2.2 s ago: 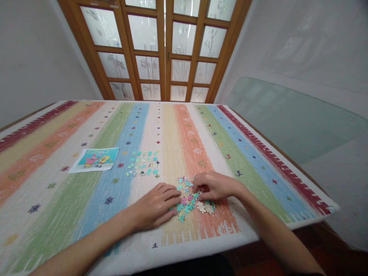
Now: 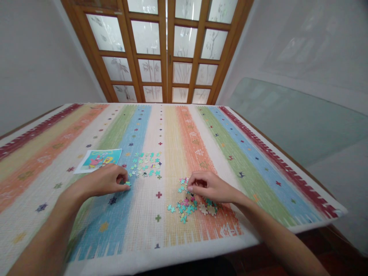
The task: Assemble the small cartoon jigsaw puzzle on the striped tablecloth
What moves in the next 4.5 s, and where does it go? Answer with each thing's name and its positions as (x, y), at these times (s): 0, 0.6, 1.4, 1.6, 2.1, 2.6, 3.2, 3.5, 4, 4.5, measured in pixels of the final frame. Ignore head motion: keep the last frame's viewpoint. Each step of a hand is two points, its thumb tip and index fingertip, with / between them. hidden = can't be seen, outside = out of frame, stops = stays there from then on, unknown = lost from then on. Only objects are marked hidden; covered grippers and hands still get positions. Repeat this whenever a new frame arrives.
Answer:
dark and yellow puzzle piece: hidden hidden hidden hidden (195, 191) (197, 190) (189, 195) (188, 197) (188, 196) (181, 194)
left hand: (129, 188)/(122, 189) (128, 185)/(121, 187) (148, 175)/(138, 182) (159, 188)/(162, 193) (177, 213)/(187, 209) (173, 209)/(183, 207) (174, 210)/(191, 204) (176, 212)/(190, 205) (175, 211)/(192, 204) (178, 199)/(180, 192)
right hand: (188, 190)/(190, 192) (189, 188)/(191, 190) (198, 199)/(196, 198) (199, 197)/(193, 195) (201, 198)/(195, 195) (201, 197)/(197, 196) (192, 199)/(190, 196) (191, 202)/(188, 199) (192, 195)/(188, 195) (187, 196)/(185, 193)

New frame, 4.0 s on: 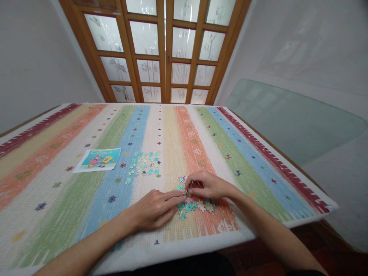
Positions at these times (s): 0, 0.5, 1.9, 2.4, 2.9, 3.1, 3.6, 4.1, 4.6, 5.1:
dark and yellow puzzle piece: (186, 193) (179, 191) (137, 179) (136, 181) stops
teal puzzle piece: hidden hidden (189, 188) (191, 187) (196, 177) stops
left hand: (174, 209)/(190, 201) (176, 197)/(179, 190) (135, 177)/(137, 179) (139, 177)/(139, 180) (137, 168)/(137, 170) (146, 174)/(148, 177) (174, 208)/(174, 212) (175, 208)/(173, 211) (174, 206)/(171, 211) (174, 203)/(171, 208)
right hand: (190, 193)/(187, 193) (185, 194)/(183, 191) (193, 192)/(189, 192) (194, 187)/(190, 190) (198, 176)/(198, 177) (202, 181)/(200, 181) (202, 184)/(200, 184) (201, 183)/(202, 181) (205, 179)/(205, 181) (204, 186)/(202, 187)

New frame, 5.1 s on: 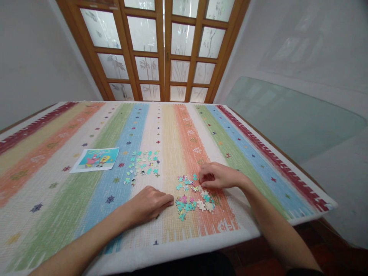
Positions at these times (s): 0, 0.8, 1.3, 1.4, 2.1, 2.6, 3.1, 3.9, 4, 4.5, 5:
left hand: (173, 203)/(170, 207) (174, 209)/(175, 210) (179, 227)/(191, 212) (180, 235)/(192, 214) (185, 236)/(193, 214) (182, 223)/(187, 208) (181, 220)/(188, 209) stops
right hand: (203, 185)/(201, 186) (202, 189)/(200, 188) (201, 189)/(202, 188) (200, 187)/(201, 187) (202, 190)/(200, 190) (206, 190)/(205, 187) (208, 179)/(204, 185) (204, 191)/(205, 191) (206, 197)/(205, 194) (201, 191)/(205, 188) (205, 187)/(204, 186)

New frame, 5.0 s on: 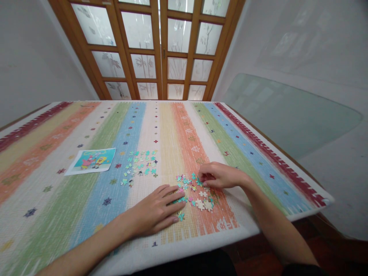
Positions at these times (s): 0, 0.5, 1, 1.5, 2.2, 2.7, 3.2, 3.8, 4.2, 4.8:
pale green multicolored puzzle piece: (203, 184) (204, 188) (178, 197) (145, 170) (138, 181) stops
light turquoise puzzle piece: hidden hidden hidden hidden hidden hidden hidden (199, 204) (196, 200) (190, 190)
left hand: (178, 219)/(186, 208) (178, 217)/(189, 203) (175, 203)/(183, 204) (146, 172)/(149, 170) (142, 179)/(145, 179) (141, 180)/(145, 179) (141, 181)/(143, 178) (156, 188)/(151, 194) (168, 200)/(159, 208) (167, 199)/(157, 208)
right hand: (204, 186)/(203, 185) (207, 193)/(208, 192) (183, 200)/(181, 203) (183, 191)/(178, 186) (186, 184)/(181, 184) (187, 183)/(183, 183) (192, 180)/(192, 182) (202, 214)/(203, 202) (202, 208)/(197, 200) (192, 194)/(192, 195)

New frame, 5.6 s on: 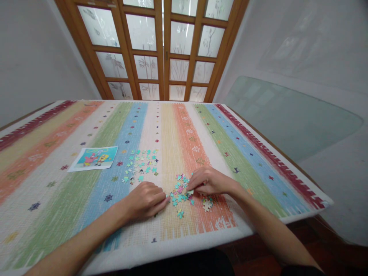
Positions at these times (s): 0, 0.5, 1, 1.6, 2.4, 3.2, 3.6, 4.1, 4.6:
light turquoise puzzle piece: (189, 192) (186, 185) (176, 190) (151, 180) (147, 178) (147, 179) (147, 178) (147, 178) hidden
left hand: (167, 198)/(159, 208) (169, 198)/(165, 203) (173, 197)/(174, 195) (151, 178)/(149, 184) (147, 180)/(143, 182) (146, 180)/(144, 182) (146, 180)/(145, 182) (146, 180)/(146, 182) (149, 182)/(149, 185)
right hand: (191, 189)/(187, 195) (187, 189)/(182, 185) (179, 193)/(180, 194) (181, 187)/(182, 189) (207, 195)/(206, 193) (212, 210)/(210, 200) (216, 200)/(214, 194) (214, 202)/(213, 196) (213, 195)/(215, 193)

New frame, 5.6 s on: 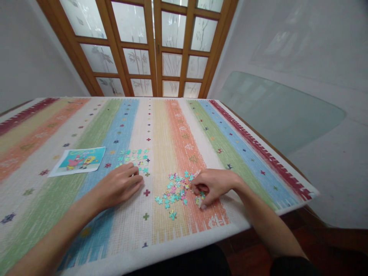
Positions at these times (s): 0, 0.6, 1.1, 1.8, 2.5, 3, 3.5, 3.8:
left hand: (141, 182)/(140, 186) (149, 188)/(147, 195) (150, 189)/(148, 196) (152, 193)/(150, 201) (157, 198)/(152, 206) (160, 204)/(160, 209) (147, 189)/(145, 195) (128, 178)/(134, 172)
right hand: (205, 207)/(201, 197) (197, 190)/(202, 188) (203, 203)/(198, 198) (203, 206)/(197, 200) (202, 205)/(198, 201) (195, 197)/(192, 195) (198, 194)/(191, 194) (201, 196)/(197, 197)

